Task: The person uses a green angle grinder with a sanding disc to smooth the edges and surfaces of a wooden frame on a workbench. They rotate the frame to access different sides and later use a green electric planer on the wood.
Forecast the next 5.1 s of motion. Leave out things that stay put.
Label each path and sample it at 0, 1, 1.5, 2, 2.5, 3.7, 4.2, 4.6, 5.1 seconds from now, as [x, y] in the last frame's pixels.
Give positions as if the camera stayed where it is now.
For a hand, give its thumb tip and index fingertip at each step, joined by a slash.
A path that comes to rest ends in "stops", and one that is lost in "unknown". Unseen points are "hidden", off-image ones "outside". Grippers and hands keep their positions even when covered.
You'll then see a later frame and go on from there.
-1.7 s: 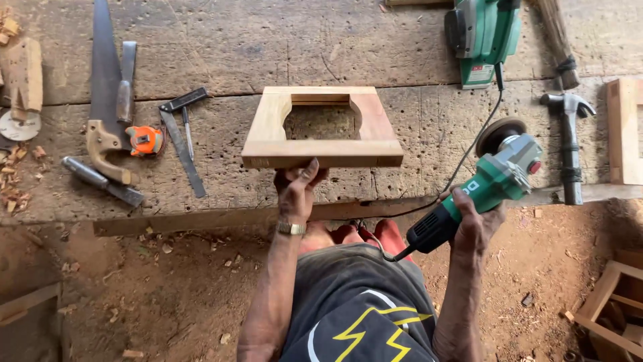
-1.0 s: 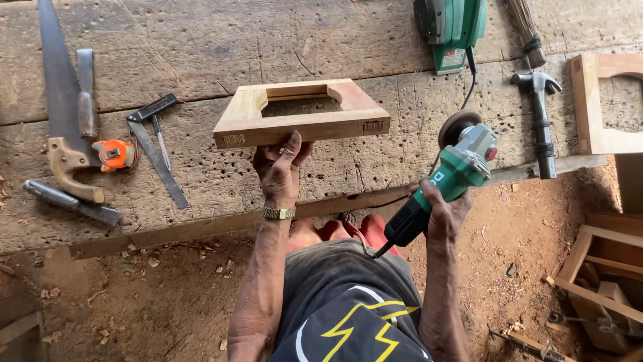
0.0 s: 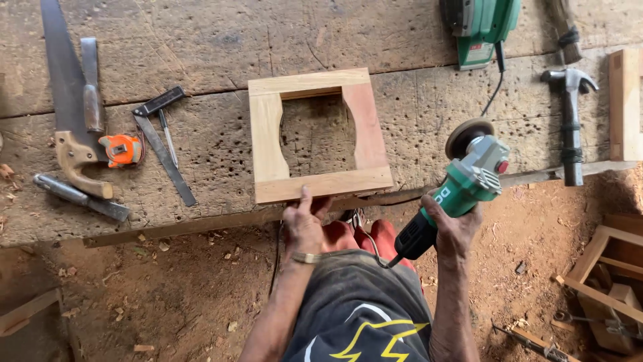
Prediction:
green angle grinder: [459, 187] [314, 229] [297, 235] [302, 229] [310, 231] [322, 229] [348, 227] [375, 220] [378, 218]
left hand: [300, 189]/[305, 209] [345, 270]/[329, 254] [336, 272]/[323, 257] [340, 266]/[326, 251] [346, 265]/[332, 248] [359, 271]/[348, 257] [380, 269]/[370, 253] [401, 267]/[390, 251] [407, 267]/[394, 248]
right hand: [427, 197]/[447, 183] [301, 246]/[316, 221] [287, 250]/[300, 228] [292, 247]/[313, 208] [301, 251]/[316, 225] [314, 246]/[331, 216] [340, 243]/[358, 223] [364, 234]/[380, 214] [371, 231]/[389, 209]

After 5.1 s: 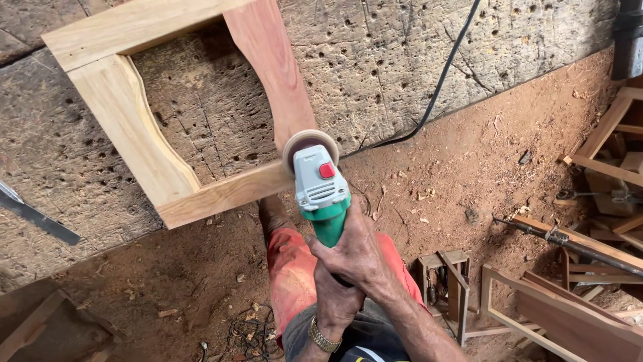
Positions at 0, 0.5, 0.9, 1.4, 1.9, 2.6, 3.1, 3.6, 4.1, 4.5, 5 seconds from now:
wooden frame with curved opening: [203, 101] [183, 90] [172, 77] [174, 75] [195, 78] [177, 76] [173, 73] [175, 73] [175, 73] [179, 74] [181, 77]
green angle grinder: [325, 205] [402, 208] [313, 217] [194, 236] [189, 240] [292, 201] [290, 196] [299, 191] [295, 193] [272, 206] [317, 286]
left hand: [372, 271]/[353, 241] [221, 197]/[173, 162] [168, 151]/[109, 114] [126, 16]/[113, 33] [133, 21]/[124, 26] [118, 19]/outside [116, 28]/outside [116, 26]/outside [115, 24]/outside [119, 25]/outside [287, 149]/[302, 109]
right hand: [311, 236]/[339, 191] [363, 244]/[388, 213] [289, 244]/[326, 197] [191, 263]/[215, 225] [192, 263]/[213, 231] [274, 226]/[307, 195] [276, 223]/[308, 180] [280, 218]/[312, 186] [280, 218]/[312, 178] [262, 232]/[289, 199] [312, 308]/[334, 263]

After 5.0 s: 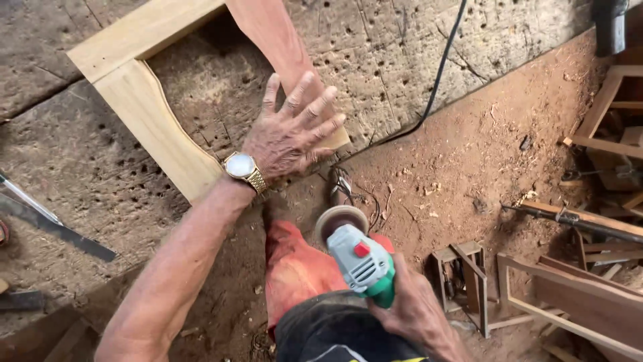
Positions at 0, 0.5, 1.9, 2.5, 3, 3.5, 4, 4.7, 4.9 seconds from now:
wooden frame with curved opening: [221, 90] [221, 90] hidden [251, 97] [245, 96] [248, 96] [229, 103] [230, 105] [242, 104]
green angle grinder: [371, 275] [352, 249] [265, 250] [269, 241] [254, 249] [265, 241] [300, 224] [441, 209] [480, 226]
left hand: [330, 151]/[342, 113] [217, 118]/[200, 71] unknown
right hand: [369, 295]/[384, 252] [335, 273]/[358, 238] [253, 278]/[271, 239] [255, 269]/[276, 235] [243, 275]/[264, 238] [252, 269]/[274, 237] [284, 250]/[309, 217] [401, 233]/[438, 199] [439, 244]/[480, 215]

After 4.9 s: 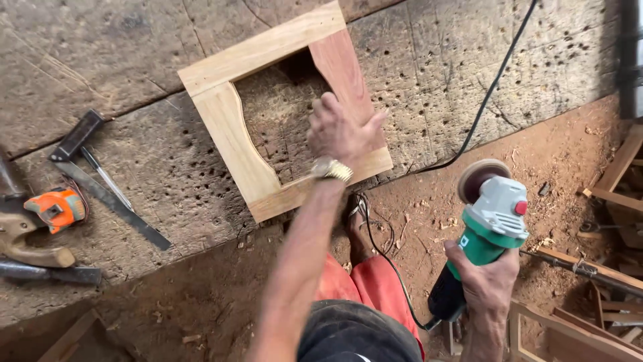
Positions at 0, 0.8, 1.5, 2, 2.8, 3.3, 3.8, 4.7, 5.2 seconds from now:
wooden frame with curved opening: [289, 111] [263, 102] [261, 98] [249, 110] [265, 106] [267, 107] [262, 102] stops
green angle grinder: [486, 233] [358, 254] [283, 242] [325, 256] [286, 243] [319, 222] [297, 232] [355, 183] [379, 167]
left hand: [381, 116]/[336, 100] [225, 146]/[228, 136] [232, 114]/[168, 86] [252, 203]/[203, 158] [228, 116]/[178, 85] [229, 120]/[173, 81] [233, 121]/[168, 77] [219, 130]/[163, 79] [218, 133]/[164, 82]
right hand: [449, 245]/[486, 225] [341, 277]/[364, 237] [278, 271]/[296, 238] [317, 280]/[327, 238] [285, 268]/[301, 238] [308, 247]/[325, 216] [301, 254]/[313, 224] [348, 207]/[369, 179] [367, 187]/[390, 163]

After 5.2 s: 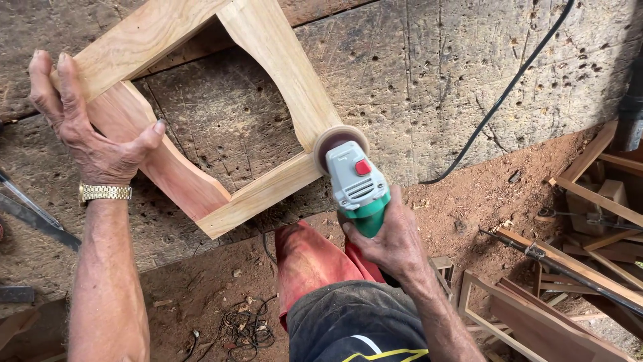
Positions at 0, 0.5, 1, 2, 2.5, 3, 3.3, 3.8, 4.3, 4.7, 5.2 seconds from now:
wooden frame with curved opening: [213, 105] [208, 98] [214, 97] [257, 111] [216, 105] stops
green angle grinder: [363, 199] [352, 203] [325, 217] [434, 229] [311, 239] [262, 238] [245, 245] [271, 225] [298, 217] [312, 203] [260, 226]
left hand: [163, 131]/[70, 67] [156, 129]/[62, 61] [160, 126]/[64, 60] [166, 119]/[127, 139] [142, 227]/[146, 240] [327, 277]/[310, 251] [324, 276]/[294, 258] [340, 271]/[319, 241] [361, 272]/[324, 240] [365, 264]/[318, 232] [336, 271]/[311, 248]
right hand: [346, 223]/[375, 193] [340, 225]/[367, 197] [319, 245]/[344, 214] [394, 250]/[431, 217] [291, 269]/[318, 223] [254, 281]/[271, 247] [248, 283]/[258, 247] [263, 265]/[282, 232] [286, 253]/[308, 216] [297, 240]/[325, 201] [253, 262]/[272, 232]

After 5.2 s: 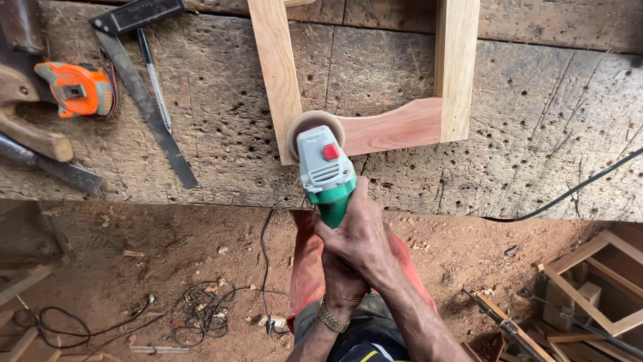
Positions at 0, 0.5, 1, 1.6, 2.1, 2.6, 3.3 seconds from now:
green angle grinder: [329, 184] [295, 188] [324, 185] [401, 166] [386, 167] [411, 196] [363, 207]
left hand: [381, 256]/[361, 226] [359, 253]/[330, 226] [376, 252]/[350, 225] [443, 254]/[420, 218] [433, 248]/[408, 216] [450, 274]/[425, 234] [419, 281]/[395, 245]
right hand: [316, 213]/[347, 190] [288, 217]/[316, 189] [319, 219]/[349, 191] [394, 198]/[427, 176] [385, 200]/[417, 177] [395, 223]/[426, 203] [359, 236]/[388, 215]

